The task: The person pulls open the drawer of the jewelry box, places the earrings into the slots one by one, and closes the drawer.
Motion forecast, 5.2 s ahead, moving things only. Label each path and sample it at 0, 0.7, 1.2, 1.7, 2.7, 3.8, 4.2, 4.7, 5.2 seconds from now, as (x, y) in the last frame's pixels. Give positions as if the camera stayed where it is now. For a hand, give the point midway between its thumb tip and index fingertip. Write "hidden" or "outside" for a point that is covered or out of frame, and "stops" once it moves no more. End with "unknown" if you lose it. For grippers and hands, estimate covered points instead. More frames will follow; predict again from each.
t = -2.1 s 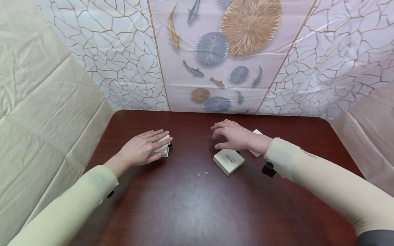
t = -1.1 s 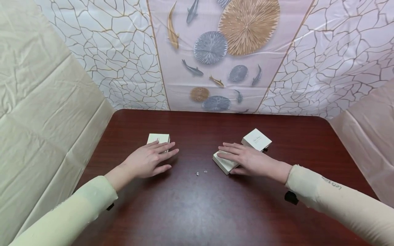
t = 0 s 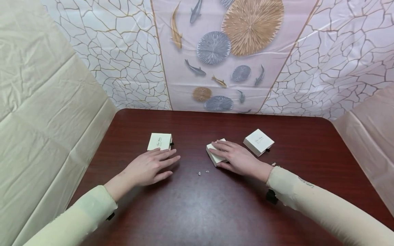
cream jewelry box with sliding drawer: (218, 152) (208, 149) (204, 145) stops
left hand: (180, 164) (182, 167) (184, 168) (183, 168) (189, 161) (210, 150) stops
right hand: (217, 157) (205, 151) (201, 147) unknown

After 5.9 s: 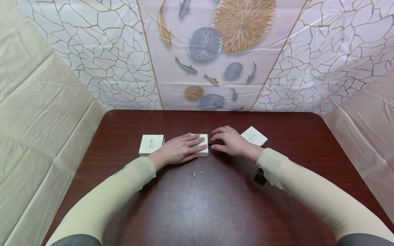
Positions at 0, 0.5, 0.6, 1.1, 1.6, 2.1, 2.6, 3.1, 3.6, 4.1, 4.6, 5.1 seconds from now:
right hand: (215, 144) (214, 145) (214, 145) (214, 145) (217, 145) (220, 145) (226, 145) (232, 145) (232, 145) (232, 144) (226, 148) (218, 160)

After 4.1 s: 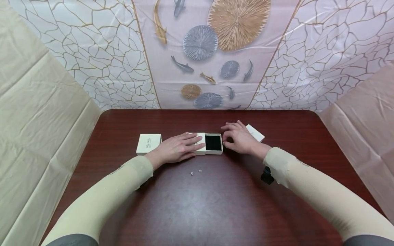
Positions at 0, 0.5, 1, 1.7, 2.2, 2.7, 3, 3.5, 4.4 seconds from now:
small stud earring: (200, 171) (200, 171) (200, 171) (200, 171) (200, 171) (199, 172) (200, 172) (206, 170) (218, 146)
right hand: (229, 143) (223, 147) (215, 158) (207, 172) (205, 171) (204, 172) (205, 172) (211, 170) (222, 145)

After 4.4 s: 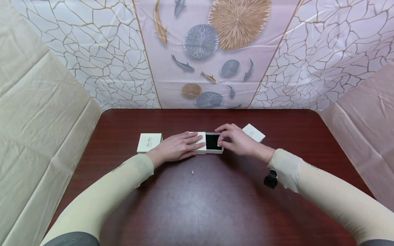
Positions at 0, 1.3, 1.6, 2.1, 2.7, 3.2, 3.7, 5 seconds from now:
small stud earring: (219, 145) (214, 138) stops

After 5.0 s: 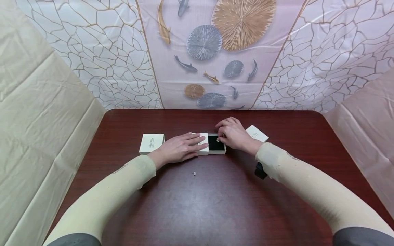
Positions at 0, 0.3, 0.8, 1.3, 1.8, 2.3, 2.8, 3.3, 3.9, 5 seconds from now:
right hand: (223, 139) (224, 140) (221, 147) (215, 161) (209, 171) (203, 173) (201, 174) (198, 175) (199, 177) (200, 179)

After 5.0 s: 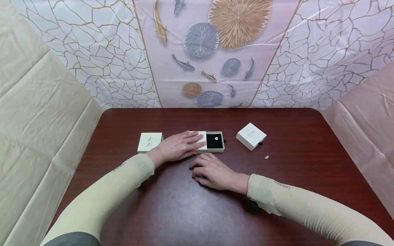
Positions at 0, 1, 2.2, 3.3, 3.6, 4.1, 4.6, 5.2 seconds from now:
small stud earring: (194, 177) (202, 176) (201, 179) (205, 172) (210, 165) (219, 150) (218, 144) (217, 145)
right hand: (199, 177) (205, 173) (205, 178) (209, 171) (215, 164) (223, 149) (223, 144) (222, 144)

